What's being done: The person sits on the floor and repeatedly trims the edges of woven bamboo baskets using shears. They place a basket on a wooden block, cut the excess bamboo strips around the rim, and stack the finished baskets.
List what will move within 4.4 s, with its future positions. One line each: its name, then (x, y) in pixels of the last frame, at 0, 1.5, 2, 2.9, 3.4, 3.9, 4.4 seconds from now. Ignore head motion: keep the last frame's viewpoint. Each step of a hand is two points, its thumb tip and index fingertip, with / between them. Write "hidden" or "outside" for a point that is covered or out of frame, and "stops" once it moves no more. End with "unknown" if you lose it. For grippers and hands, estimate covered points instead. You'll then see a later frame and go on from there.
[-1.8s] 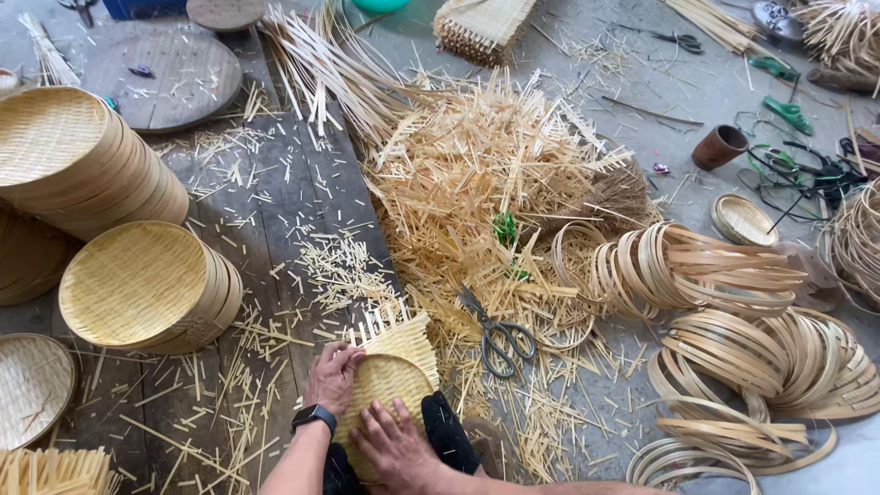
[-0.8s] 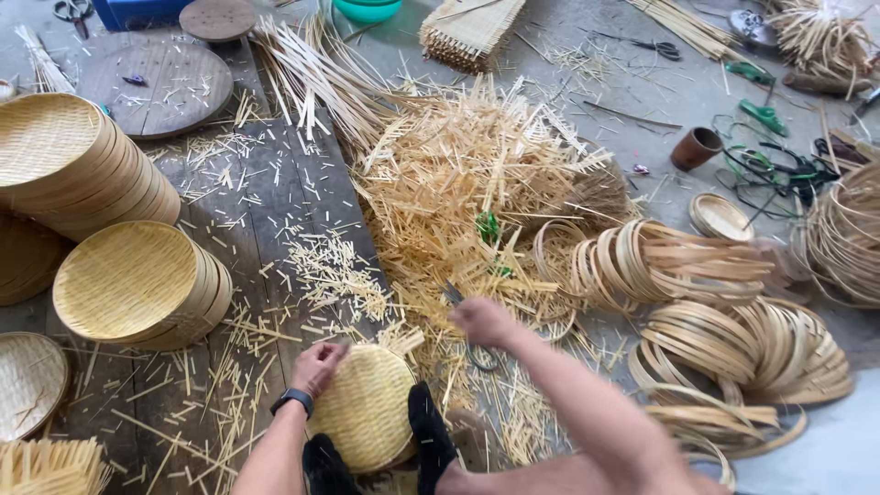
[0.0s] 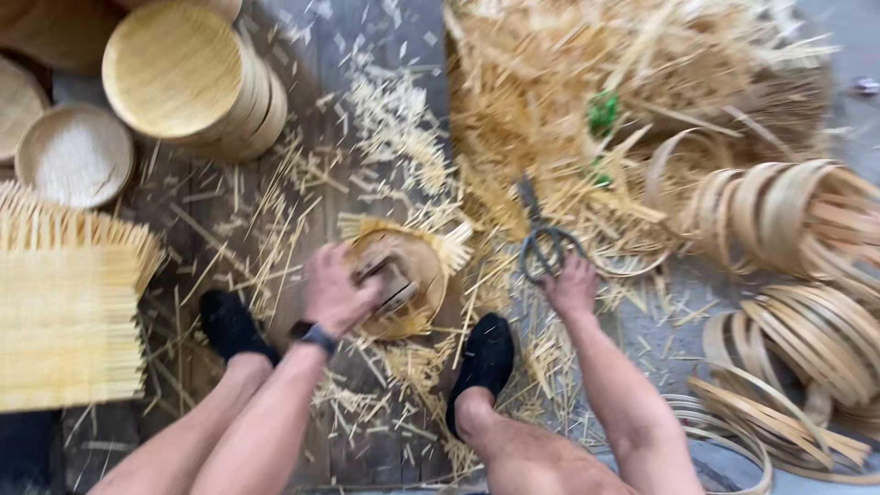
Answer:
large metal shears: (543, 237) (484, 278) (494, 269) (489, 257) (484, 256) (485, 263) (481, 255)
round wooden block with handle: (396, 279) (408, 279) (419, 274) (414, 279) (416, 286) (414, 289) (415, 281)
left hand: (374, 283)/(344, 249) (424, 311)/(406, 252) (423, 315)/(424, 251) (443, 291)/(372, 255) (443, 308)/(398, 249) (439, 294)/(387, 212) (452, 314)/(389, 256)
right hand: (543, 279)/(568, 256) (510, 295)/(524, 291) (517, 280)/(527, 273) (506, 281)/(529, 260) (509, 269)/(522, 261) (502, 281)/(519, 259) (507, 263)/(520, 255)

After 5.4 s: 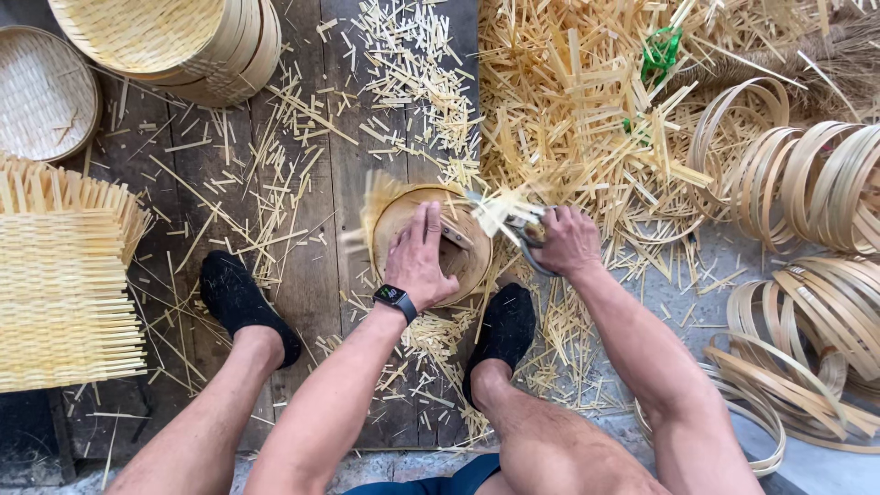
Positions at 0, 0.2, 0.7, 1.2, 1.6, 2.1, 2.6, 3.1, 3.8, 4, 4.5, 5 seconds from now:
large metal shears: (517, 227) (509, 230) (516, 227) (524, 233) (503, 223) (564, 205) (643, 232) stops
round wooden block with handle: (433, 242) (431, 244) (430, 241) (432, 246) (430, 251) (433, 242) (456, 258) (464, 237) (460, 223) (461, 219) (462, 215) (460, 207)
round woven bamboo basket: (430, 243) (428, 246) (429, 243) (432, 249) (430, 254) (433, 245) (459, 259) (467, 238) (461, 222) (460, 220) (463, 217) (461, 209)
left hand: (446, 281)/(436, 199) (459, 278)/(437, 199) (466, 266)/(448, 208) (455, 286)/(471, 237) (446, 290)/(469, 264) (456, 281)/(468, 268) (485, 198)/(476, 192) (496, 185)/(488, 177) (427, 193)/(412, 186) (420, 192)/(407, 190) (423, 183)/(415, 178) (417, 187)/(409, 178)
right hand: (530, 231)/(546, 217) (526, 235)/(536, 212) (537, 235)/(549, 215) (538, 231)/(553, 212) (547, 224)/(555, 218) (554, 213)/(583, 212) (503, 246)/(508, 248) (516, 230)/(521, 233) (516, 239)/(519, 239) (521, 239)/(523, 239) (513, 238)/(520, 240) (507, 238)/(512, 233)

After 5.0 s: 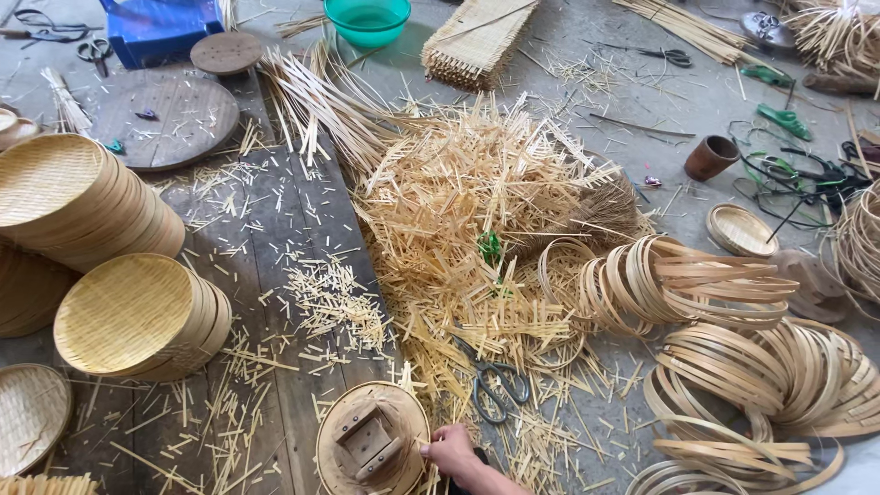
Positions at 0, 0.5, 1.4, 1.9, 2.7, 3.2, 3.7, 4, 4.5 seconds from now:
round wooden block with handle: (371, 440) (340, 426) (429, 406) (495, 409) (498, 418) (503, 419) (370, 434) stops
round woven bamboo basket: (373, 441) (334, 435) (337, 430) (318, 446) (81, 332) (100, 337) (109, 324) stops
square woven bamboo mat: (56, 478) (56, 478) (56, 478) (56, 478) (56, 478) (56, 478) (56, 478) (56, 478) outside
left hand: (327, 439)/(321, 436) (310, 439)/(303, 427) (284, 405)/(293, 424) (386, 453)/(374, 428) (102, 374)/(116, 360) (134, 384)/(118, 370) (325, 455)/(317, 448) outside outside
right hand: (421, 448)/(425, 444) (488, 338)/(480, 338) (442, 414)/(440, 378) (484, 418)/(510, 377) (489, 429)/(517, 387) (494, 429)/(521, 386) (422, 405)/(400, 409) (409, 433)/(407, 437) (426, 435)/(422, 442)

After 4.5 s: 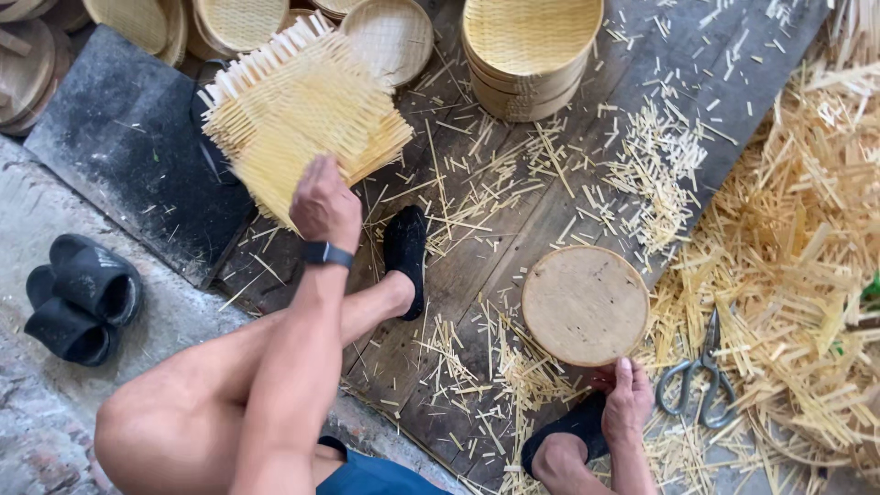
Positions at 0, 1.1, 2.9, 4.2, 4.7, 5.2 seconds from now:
square woven bamboo mat: (314, 144) (574, 307) (598, 287) stops
thin bamboo hoop: hidden hidden outside (791, 377) (635, 345) (642, 314)
left hand: (334, 169)/(336, 157) (504, 281)/(496, 274) (488, 227)/(475, 215) (686, 242)/(685, 282) (608, 204)/(583, 236) (590, 177)/(572, 219)
right hand: (627, 362)/(614, 358) (617, 345)/(629, 339) outside outside (816, 330)/(777, 370) (867, 322)/(803, 357)

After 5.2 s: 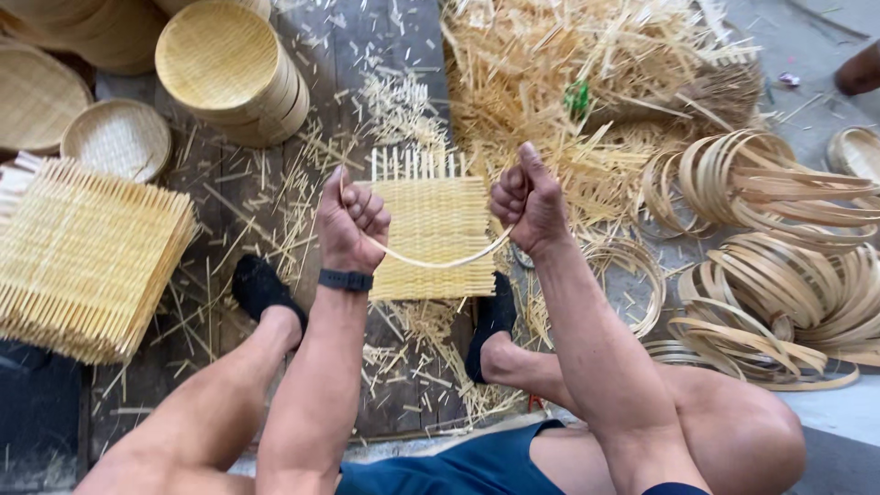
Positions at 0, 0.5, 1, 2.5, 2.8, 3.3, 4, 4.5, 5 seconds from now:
square woven bamboo mat: (426, 234) (426, 234) (426, 234) (445, 236) (445, 236) (461, 222) (458, 221) (448, 233) (454, 237)
thin bamboo hoop: (433, 227) (437, 226) (422, 202) (445, 241) (444, 240) (456, 233) (455, 227) (447, 235) (453, 240)
left hand: (335, 165)/(346, 199) (330, 166)/(349, 199) (341, 198)/(347, 192) (397, 242)/(388, 235) (400, 240)/(392, 234) (451, 182)/(448, 183) (452, 172)/(449, 176) (451, 179)/(442, 194) (440, 185)/(426, 208)
right hand: (531, 143)/(525, 184) (523, 147)/(505, 176) (490, 195)/(490, 188) (498, 233)/(502, 231) (498, 233)/(502, 230) (432, 269)/(429, 238) (459, 215)/(454, 196) (468, 175)/(470, 193) (480, 176)/(476, 206)

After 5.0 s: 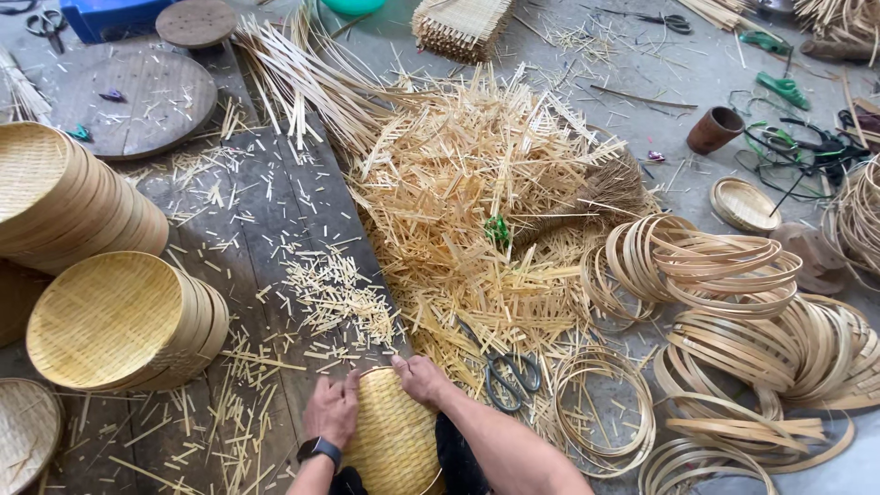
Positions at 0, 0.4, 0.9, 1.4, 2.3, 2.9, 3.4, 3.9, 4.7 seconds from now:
large metal shears: (503, 371) (503, 371) (503, 371) (468, 401) (453, 431) (423, 420) (430, 407) (424, 405) (418, 411)
square woven bamboo mat: (388, 432) (376, 435) (374, 382) (358, 454) (357, 462) (365, 464) (367, 472) (356, 471) (356, 484)
left hand: (354, 372)/(348, 401) (344, 371)/(338, 408) (367, 426)/(353, 413) outside/(341, 443) (392, 455)/(338, 429) (395, 459)/(364, 420) (389, 481)/(384, 429) (392, 458)/(331, 429) outside/(368, 426)
right hand: (392, 355)/(400, 384) (393, 363)/(401, 372) (505, 343)/(520, 349) (484, 432)/(490, 406) (459, 450)/(467, 419) (443, 419)/(458, 406) (449, 405)/(458, 395) (441, 413)/(458, 393) (437, 409)/(446, 397)

